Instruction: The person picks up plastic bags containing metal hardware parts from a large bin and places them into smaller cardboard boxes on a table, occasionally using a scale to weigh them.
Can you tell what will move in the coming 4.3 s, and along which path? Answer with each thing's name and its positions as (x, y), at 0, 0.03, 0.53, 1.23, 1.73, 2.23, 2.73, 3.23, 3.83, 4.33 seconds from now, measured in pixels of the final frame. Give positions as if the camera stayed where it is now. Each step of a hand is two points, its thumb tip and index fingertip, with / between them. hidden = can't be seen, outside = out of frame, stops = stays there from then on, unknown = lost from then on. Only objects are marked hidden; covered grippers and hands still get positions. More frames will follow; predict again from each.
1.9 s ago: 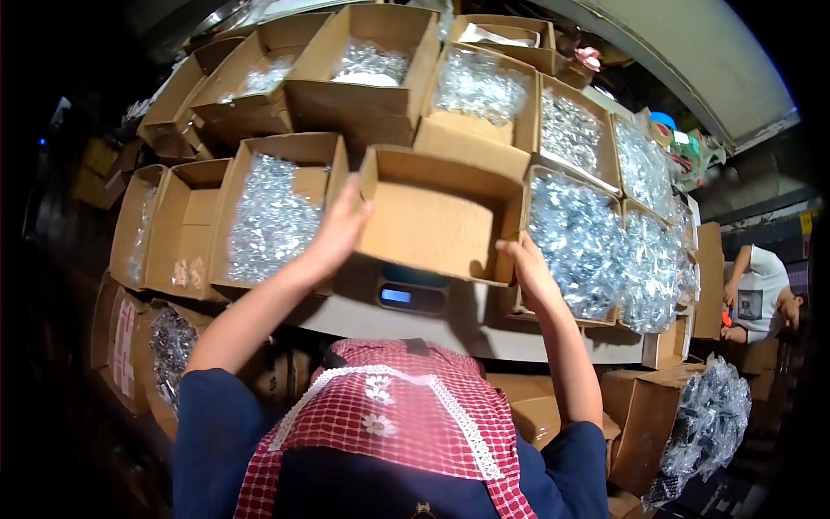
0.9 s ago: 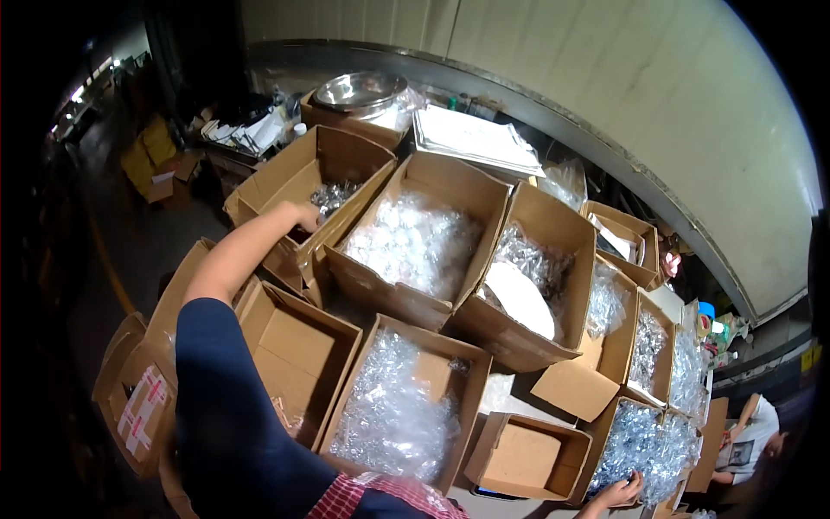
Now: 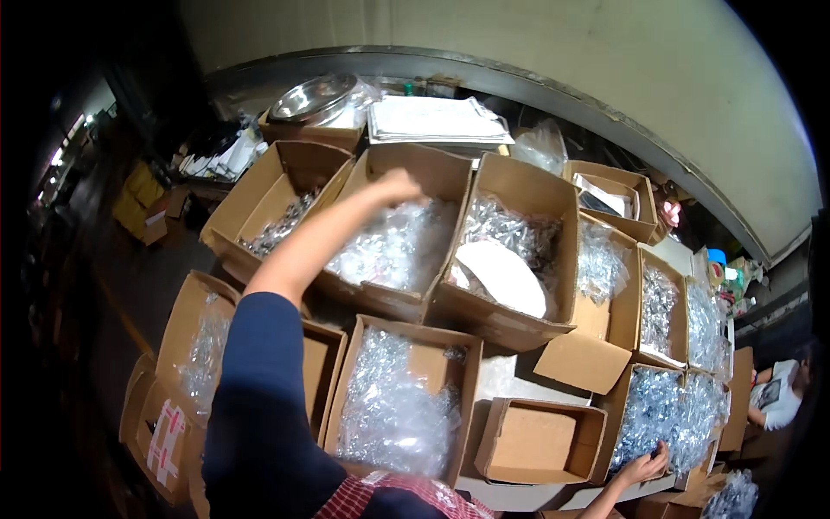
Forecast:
small bag of white parts: hidden hidden hidden (570, 226) (515, 449) stops
small clear bags of silver hardware: hidden hidden hidden hidden hidden (611, 300) (636, 344) (659, 367) (676, 402) (573, 429)
small bag of screws: hidden hidden hidden hidden hidden hidden hidden hidden (708, 375) (717, 411)
left hand: (408, 194)/(406, 190) (410, 208)/(405, 200) (498, 185)/(487, 192) (591, 226)/(589, 235) (620, 361)/(611, 361) (621, 291)/(619, 289) (656, 325)/(650, 331) (677, 351)/(675, 357) (687, 402)/(677, 402) (557, 455)/(563, 429)
right hand: (650, 459)/(663, 445) (649, 458)/(662, 444) (644, 461)/(655, 446) (643, 456)/(649, 443) (639, 460)/(645, 446) (692, 357)/(696, 344) (680, 326)/(680, 326) (692, 347)/(694, 346) (711, 374)/(708, 372) (736, 393)/(732, 394)

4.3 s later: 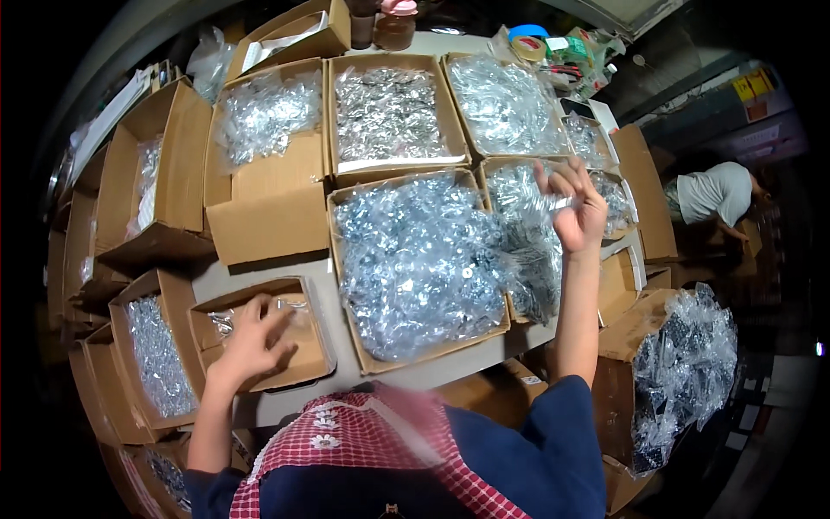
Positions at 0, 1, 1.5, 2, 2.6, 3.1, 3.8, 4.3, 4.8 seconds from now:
small clear bags of silver hardware: (288, 309) (275, 345) hidden hidden hidden hidden hidden hidden hidden
bag of bluish metal nuts: hidden (448, 255) (285, 323) (285, 323) hidden hidden hidden hidden hidden
small bag of copper parts: hidden hidden hidden hidden (84, 401) (95, 397) (258, 333) stops
left hand: (289, 346)/(284, 312) (183, 362)/(186, 347) (186, 277)/(182, 278) (120, 355)/(116, 337) (82, 385)/(84, 384) (93, 376)/(99, 380) (197, 325)/(198, 289) (139, 439)/(133, 434) (162, 402)/(147, 394)
right hand: (584, 165)/(574, 168) (440, 259)/(433, 242) (385, 287)/(385, 272) (454, 292)/(461, 269) (493, 266)/(497, 250) (488, 284)/(493, 265) (454, 316)/(473, 293) (493, 448)/(521, 441) (520, 478)/(543, 474)

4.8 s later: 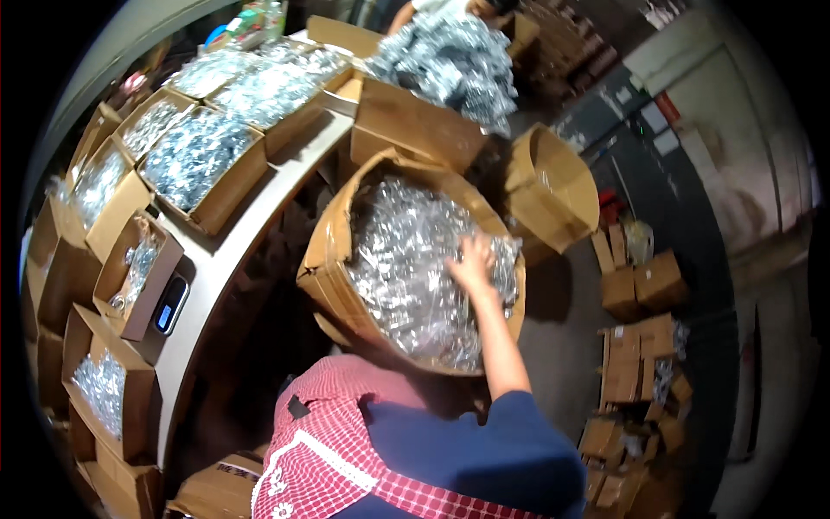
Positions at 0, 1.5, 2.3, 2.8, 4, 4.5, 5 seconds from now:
large bag of metal brackets: (490, 254) (550, 292) (173, 236) (135, 248) (135, 282) stops
left hand: (163, 488)/(154, 496) (156, 484)/(145, 487) outside outside unknown
right hand: (448, 260)/(463, 238) (552, 301)/(545, 294) (151, 207)/(154, 226) (97, 241)/(90, 228) (221, 277)/(219, 270) (196, 216)/(210, 235) (169, 236)/(179, 241)

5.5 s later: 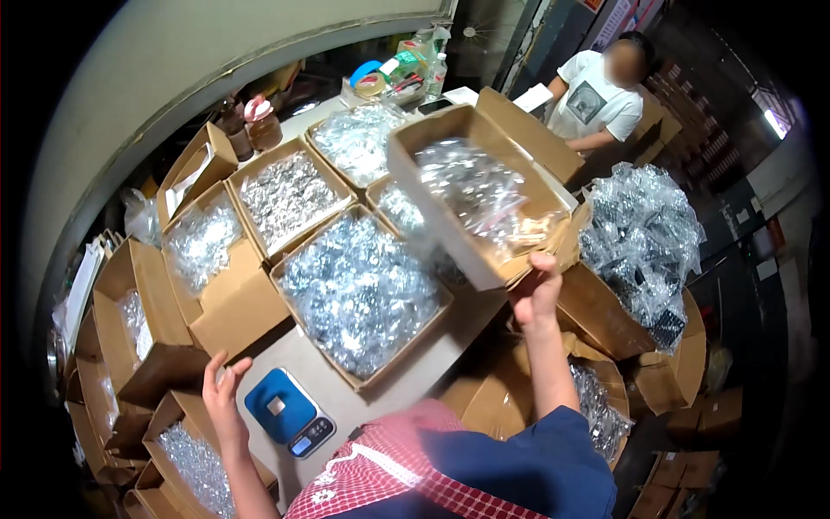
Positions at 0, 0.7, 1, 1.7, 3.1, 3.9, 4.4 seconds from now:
small cardboard tray box: (477, 195) (527, 115) (502, 114) (454, 109) (267, 398) stops
left hand: (229, 370)/(225, 353) (246, 434)/(225, 421) (244, 434)/(218, 413) (237, 445)/(211, 418) (246, 429)/(225, 418) (122, 429)/(119, 427) (114, 420)/(110, 410)
right hand: (536, 255)/(521, 230) (553, 133)/(548, 139) (516, 113)/(520, 117) (461, 115)/(484, 89) (306, 365)/(304, 341) (418, 284)/(410, 277) (404, 281)/(396, 271)

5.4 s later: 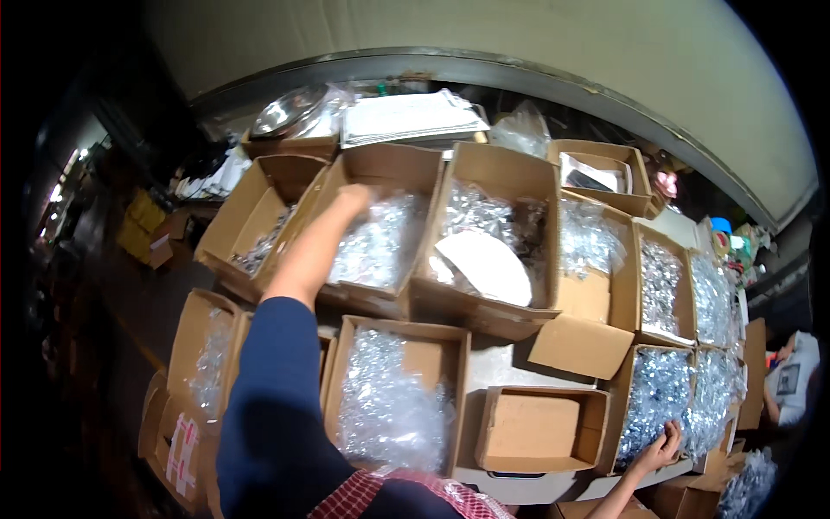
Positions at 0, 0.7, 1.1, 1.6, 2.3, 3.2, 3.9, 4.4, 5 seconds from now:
small bag of white parts: (364, 202) hidden hidden (544, 445) stops
clear bag of metal pieces: hidden (486, 223) (506, 217) (512, 352) (517, 249) (521, 416) stops
small clear bags of silver hardware: hidden hidden hidden hidden hidden (571, 271) (642, 315) (653, 302) (660, 343)
left hand: (370, 212)/(366, 198) (501, 218)/(491, 212) (530, 202)/(533, 211) (558, 383)/(553, 380) (534, 269)/(527, 264) (571, 277)/(569, 270) (651, 282)/(648, 300) (657, 289)/(660, 283) (670, 324)/(667, 329)
right hand: (666, 435)/(668, 424) (662, 432)/(664, 421) (661, 434)/(662, 424) (663, 430)/(663, 420) (659, 430)/(661, 418) (711, 389)/(712, 380) (690, 293)/(687, 275) (708, 306)/(706, 302) (709, 307)/(704, 306)

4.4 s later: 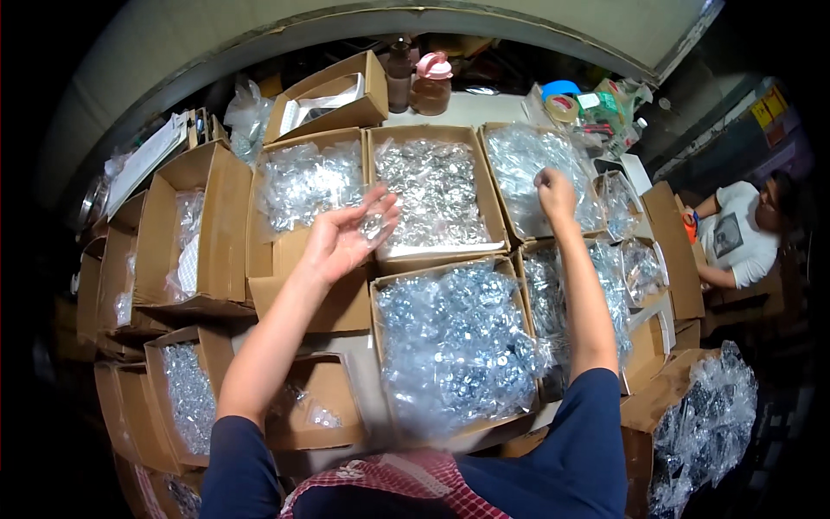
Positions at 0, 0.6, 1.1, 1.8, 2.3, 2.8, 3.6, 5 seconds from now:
small clear bags of silver hardware: (372, 221) (413, 267) (331, 286) (276, 386) (281, 391) (237, 402) (225, 417) (267, 396)
bag of bluish metal nuts: hidden hidden hidden hidden (498, 299) (388, 390) (319, 387) (329, 386)
left hand: (363, 204)/(383, 191) (415, 238)/(429, 244) (342, 280)/(348, 260) (275, 383)/(279, 366) (285, 401)/(286, 378) (230, 413)/(234, 389) (220, 424)/(217, 407) (241, 393)/(265, 382)
right hand: (544, 185)/(539, 181) (522, 188)/(518, 188) (606, 248)/(614, 251) (519, 303)/(530, 287) (487, 305)/(507, 297) (361, 393)/(369, 356) (333, 390)/(302, 369) (353, 433)/(354, 425)

